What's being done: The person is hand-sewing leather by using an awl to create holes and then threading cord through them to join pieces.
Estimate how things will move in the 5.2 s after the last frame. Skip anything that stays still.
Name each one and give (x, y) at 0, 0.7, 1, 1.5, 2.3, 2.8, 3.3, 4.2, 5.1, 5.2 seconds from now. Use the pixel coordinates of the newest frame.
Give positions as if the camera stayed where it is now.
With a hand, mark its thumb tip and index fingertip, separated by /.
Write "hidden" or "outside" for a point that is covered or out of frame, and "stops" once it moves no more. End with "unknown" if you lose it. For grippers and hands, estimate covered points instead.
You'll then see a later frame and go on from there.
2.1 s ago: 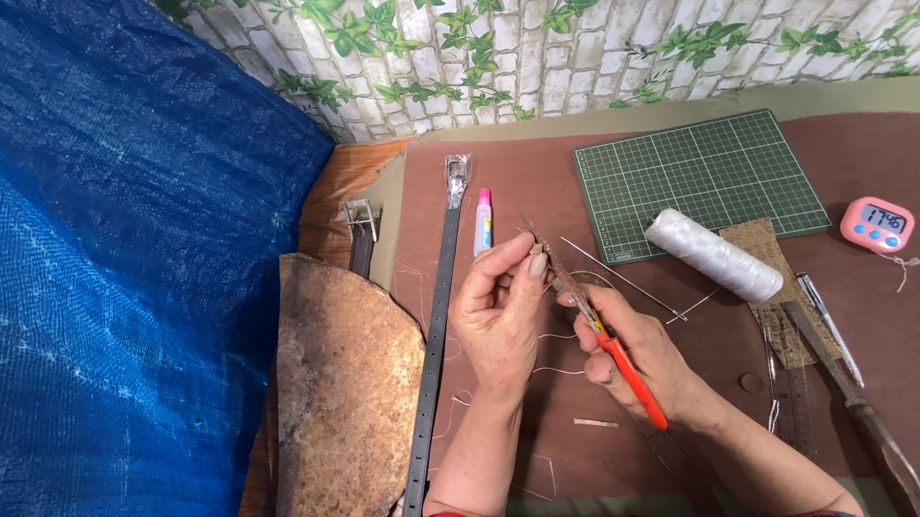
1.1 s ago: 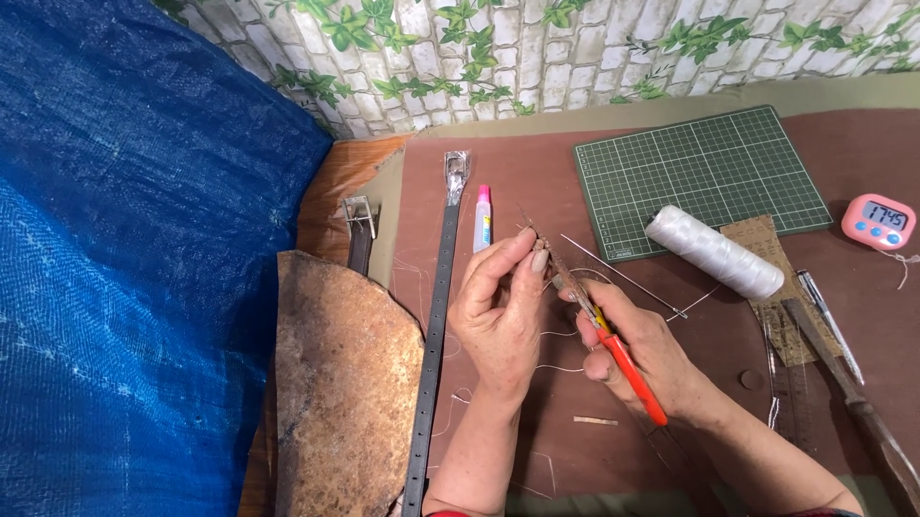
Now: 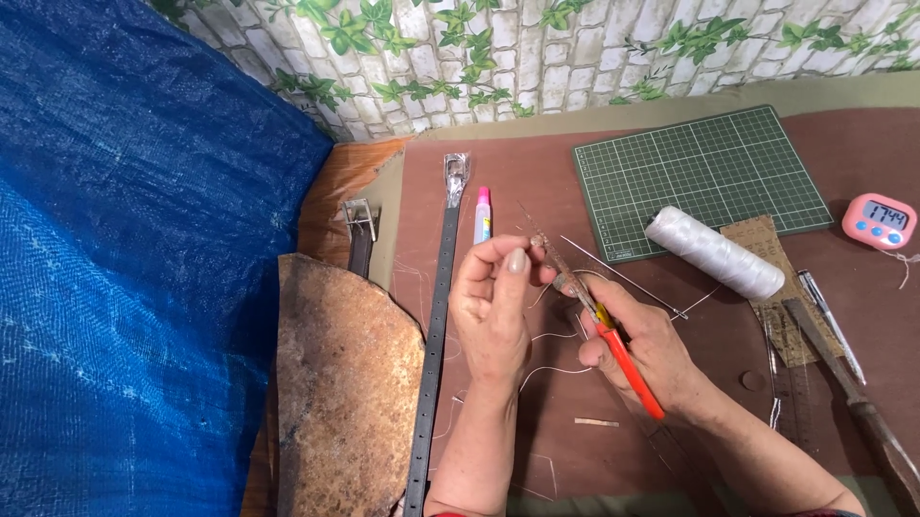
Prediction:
scissors with red and yellow handles: (595, 312) (587, 312) (586, 311) (584, 309) (702, 352) (774, 410) (797, 401) (725, 380) stops
left hand: (518, 253)/(523, 242) (522, 250)/(523, 247) (524, 249)/(529, 250) (522, 247)/(532, 250) (450, 341)/(431, 291) (574, 347)/(574, 334) (573, 342)/(574, 329) (570, 344)/(565, 338) (577, 345)/(572, 344) (577, 346)/(573, 344)
right hand: (578, 355)/(568, 282) (569, 354)/(561, 284) (567, 358)/(561, 290) (565, 356)/(562, 299) (673, 336)/(698, 281) (746, 402)/(777, 359) (763, 389)/(789, 351) (789, 264)/(793, 246) (759, 255)/(798, 241) (750, 264)/(795, 247)

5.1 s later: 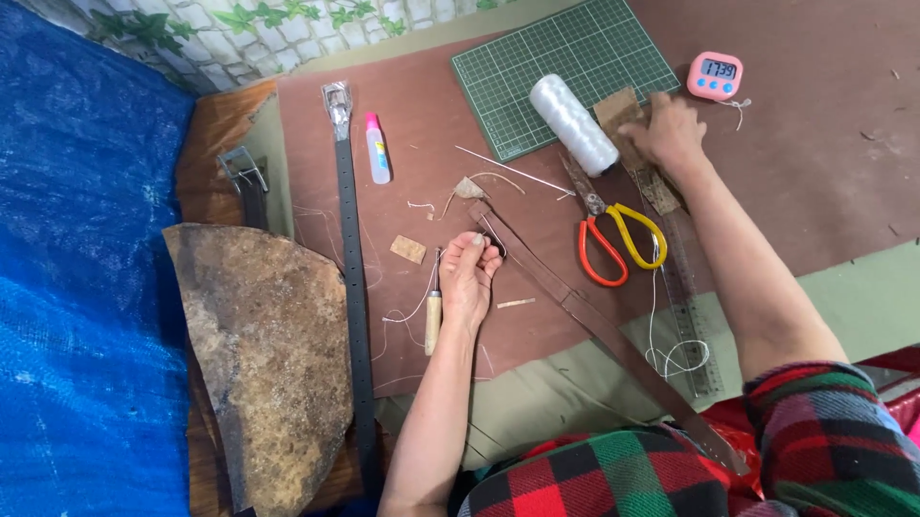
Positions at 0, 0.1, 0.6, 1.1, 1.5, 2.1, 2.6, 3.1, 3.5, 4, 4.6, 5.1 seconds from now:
sandpaper strip: (640, 152) (639, 152) (644, 132) (589, 185) (527, 246) (516, 251) (516, 251) (521, 248) (523, 249) (517, 248) (522, 253) (552, 230)
silver pen: hidden hidden (695, 156) (656, 220) stops
left hand: (480, 238)/(475, 238) (480, 238)/(476, 238) (477, 239)/(478, 228) (486, 242)/(487, 228) (488, 244)/(487, 228) (489, 243)/(492, 237) (484, 241)/(491, 241) (483, 241)/(489, 236) (478, 243)/(485, 238) (485, 243)/(487, 231) (490, 243)/(495, 241) (500, 247)/(501, 242)
right hand: (622, 125)/(651, 106) (616, 134)/(649, 112) (642, 108)/(653, 95) (578, 154)/(596, 144) (493, 238)/(521, 212) (492, 234)/(516, 210) (492, 236)/(514, 212) (492, 233)/(515, 212) (490, 235)/(516, 208) (492, 232)/(518, 205) (495, 237)/(521, 210) (525, 215)/(558, 183)

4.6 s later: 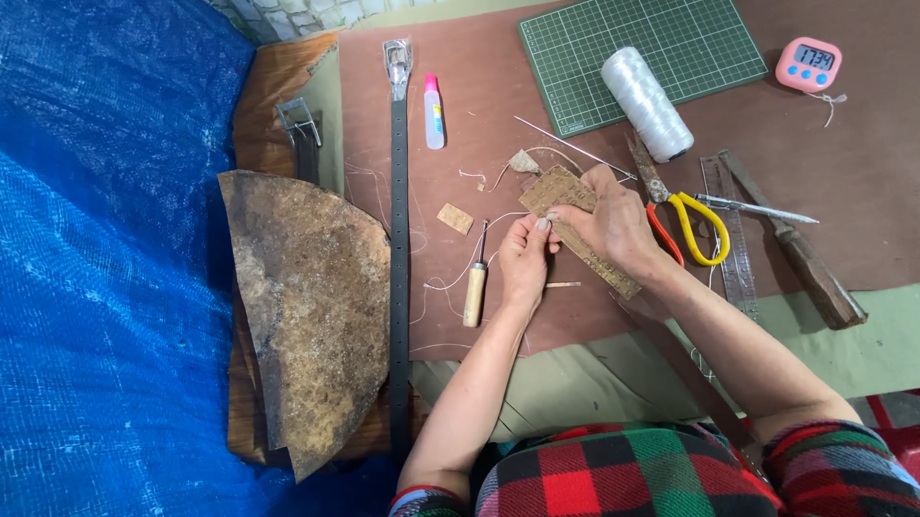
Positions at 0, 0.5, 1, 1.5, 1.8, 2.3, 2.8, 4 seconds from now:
sandpaper strip: (579, 233) (616, 211) (772, 156) (761, 160) stops
wooden-handled awl: (477, 277) (477, 277) (477, 277) (477, 277) (477, 277) (480, 283) (525, 280) (612, 231)
small round leather disc: (549, 218) (556, 223) (558, 228) (600, 222) stops
left hand: (542, 219)/(548, 219) (554, 224)/(556, 220) (556, 230)/(557, 223) (597, 227)/(598, 221) (554, 243)/(553, 238) (495, 299)/(468, 292) (533, 297)/(525, 290) (443, 250)/(443, 253)
right hand: (552, 213)/(581, 188) (588, 193)/(627, 163) (768, 118)/(786, 107) (690, 170)/(693, 157) (605, 261)/(603, 253) (527, 309)/(520, 301) (529, 315)/(521, 278) (611, 251)/(601, 233)

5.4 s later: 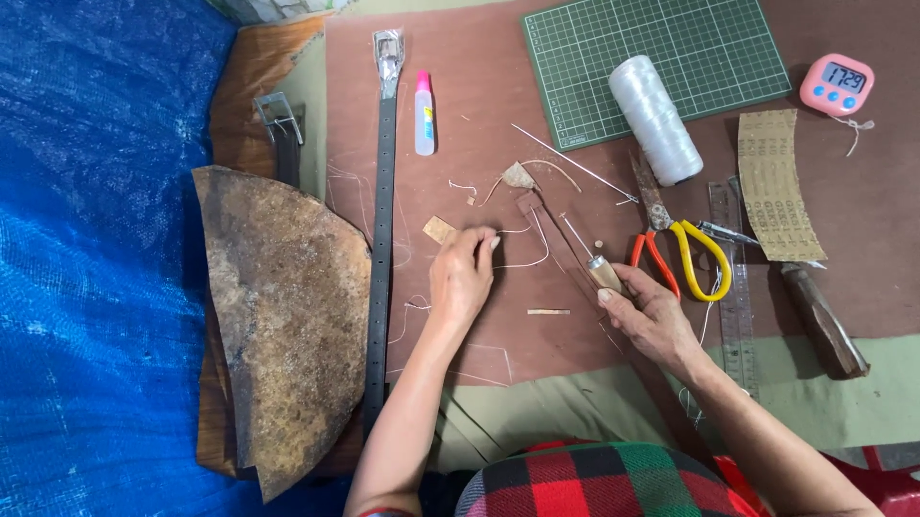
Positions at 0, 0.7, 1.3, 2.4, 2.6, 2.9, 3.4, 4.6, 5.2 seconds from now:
wooden-handled awl: (602, 271) (594, 288) (588, 295) (590, 284) (584, 299) (579, 301) (584, 311) (574, 304) (580, 294)
small round leather disc: (496, 240) (534, 234) (534, 247) (532, 253) (530, 259) (521, 257) (519, 268) (512, 261) (522, 259)
left hand: (494, 240)/(493, 237) (524, 233)/(538, 220) (527, 245)/(539, 233) (530, 245)/(534, 240) (530, 252)/(535, 244) (517, 251)/(529, 242) (519, 266)/(536, 252) (510, 260)/(525, 239) (517, 257)/(523, 245)
right hand: (604, 296)/(601, 269) (604, 301)/(581, 299) (602, 309)/(578, 311) (593, 302)/(599, 270) (592, 311)/(572, 299) (601, 294)/(574, 310) (605, 303)/(574, 311) (598, 308)/(575, 293) (586, 316)/(589, 291)

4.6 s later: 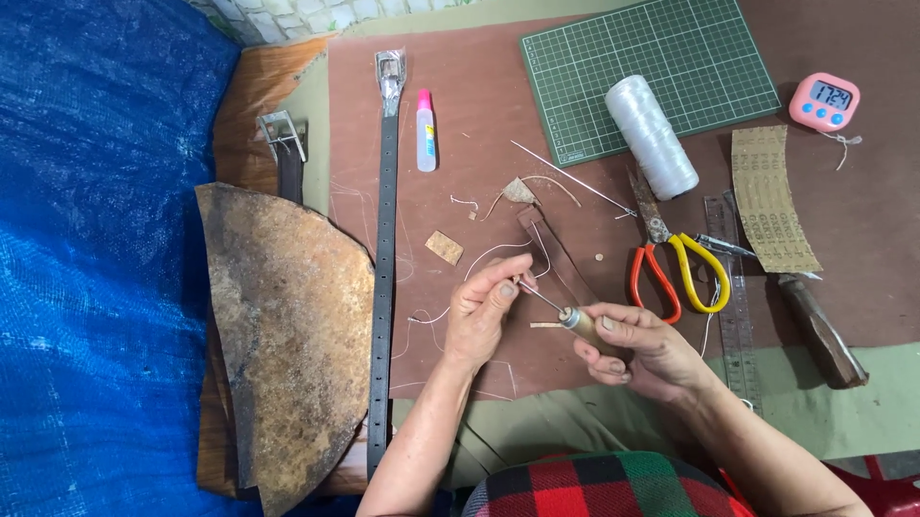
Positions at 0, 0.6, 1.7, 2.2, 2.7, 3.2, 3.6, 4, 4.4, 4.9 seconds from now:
wooden-handled awl: (578, 322) (581, 311) (567, 307) (562, 309) (570, 305) (565, 302) stops
small round leather disc: (516, 280) (525, 278) (518, 273) (507, 267) (509, 271) (508, 260) (508, 269) (508, 260) (509, 266) (501, 264)
left hand: (515, 280)/(529, 258) (521, 276)/(526, 264) (510, 269)/(514, 258) (500, 270)/(514, 250) (507, 270)/(518, 262) (496, 263)/(511, 245) (504, 269)/(513, 257) (499, 260)/(514, 247) (504, 266)/(511, 253) (492, 259)/(505, 252)
right hand: (601, 325)/(578, 311) (590, 333)/(593, 309) (573, 329)/(576, 306) (582, 313)/(560, 306) (574, 330)/(577, 295) (583, 314)/(570, 291) (579, 319)/(570, 293) (579, 316)/(576, 289) (579, 314)/(567, 296) (583, 315)/(569, 301)

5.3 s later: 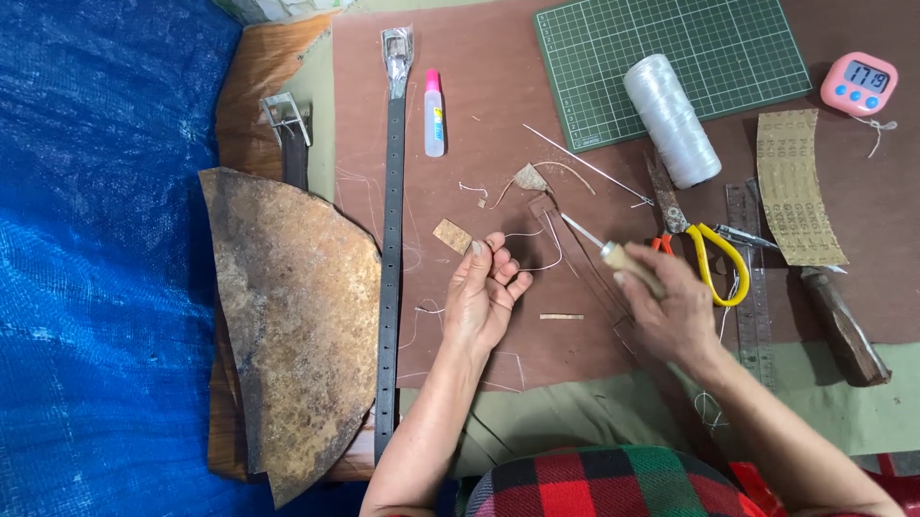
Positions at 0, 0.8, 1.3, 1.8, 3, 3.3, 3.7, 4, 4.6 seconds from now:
wooden-handled awl: (618, 258) (629, 252) (637, 319) stops
white cord: (540, 269) (540, 269) (540, 269) (541, 297) (540, 290) (550, 284) (548, 254) (543, 249) (545, 247)
left hand: (479, 244)/(499, 236) (494, 246)/(485, 247) (480, 310)/(476, 308) (520, 328)/(516, 328) (538, 274)/(534, 268) (533, 276)/(536, 266) (535, 266)/(538, 262) (536, 262)/(542, 257) (541, 259)/(545, 252)
right hand: (617, 277)/(625, 246) (616, 260)/(629, 235) (605, 333)/(602, 312) (573, 326)/(560, 324) (563, 305)/(556, 301) (570, 275)/(566, 272) (553, 239)/(552, 236) (543, 235)/(541, 232) (544, 238)/(538, 240)

